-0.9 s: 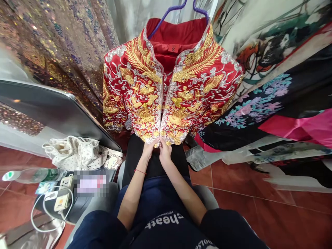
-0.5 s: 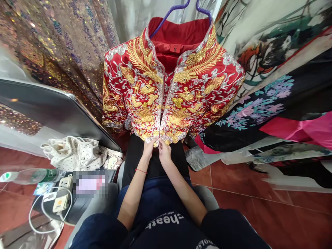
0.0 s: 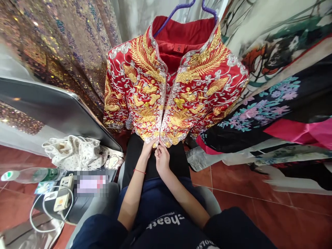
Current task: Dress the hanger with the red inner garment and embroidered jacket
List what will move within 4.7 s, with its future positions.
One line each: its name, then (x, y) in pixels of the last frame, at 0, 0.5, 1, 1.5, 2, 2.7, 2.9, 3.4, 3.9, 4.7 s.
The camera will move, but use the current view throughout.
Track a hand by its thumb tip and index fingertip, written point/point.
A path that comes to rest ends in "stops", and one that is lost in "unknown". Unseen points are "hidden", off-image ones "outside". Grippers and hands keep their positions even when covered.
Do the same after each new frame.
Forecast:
left hand: (158, 138)/(155, 133) (157, 140)/(155, 135) (158, 141)/(155, 136) (159, 147)/(157, 150) (161, 127)/(160, 130) (163, 129)/(162, 133) (162, 129)/(161, 133) (173, 144)/(169, 148) (138, 29)/(134, 35) (137, 48)/(137, 68)
right hand: (160, 145)/(159, 141) (155, 143)/(158, 144) (156, 134)/(159, 141) (162, 122)/(159, 128) (163, 126)/(163, 129) (174, 69)/(169, 77) (172, 65)/(168, 75) (167, 70)/(172, 84) (209, 34)/(207, 52) (191, 80)/(189, 82)

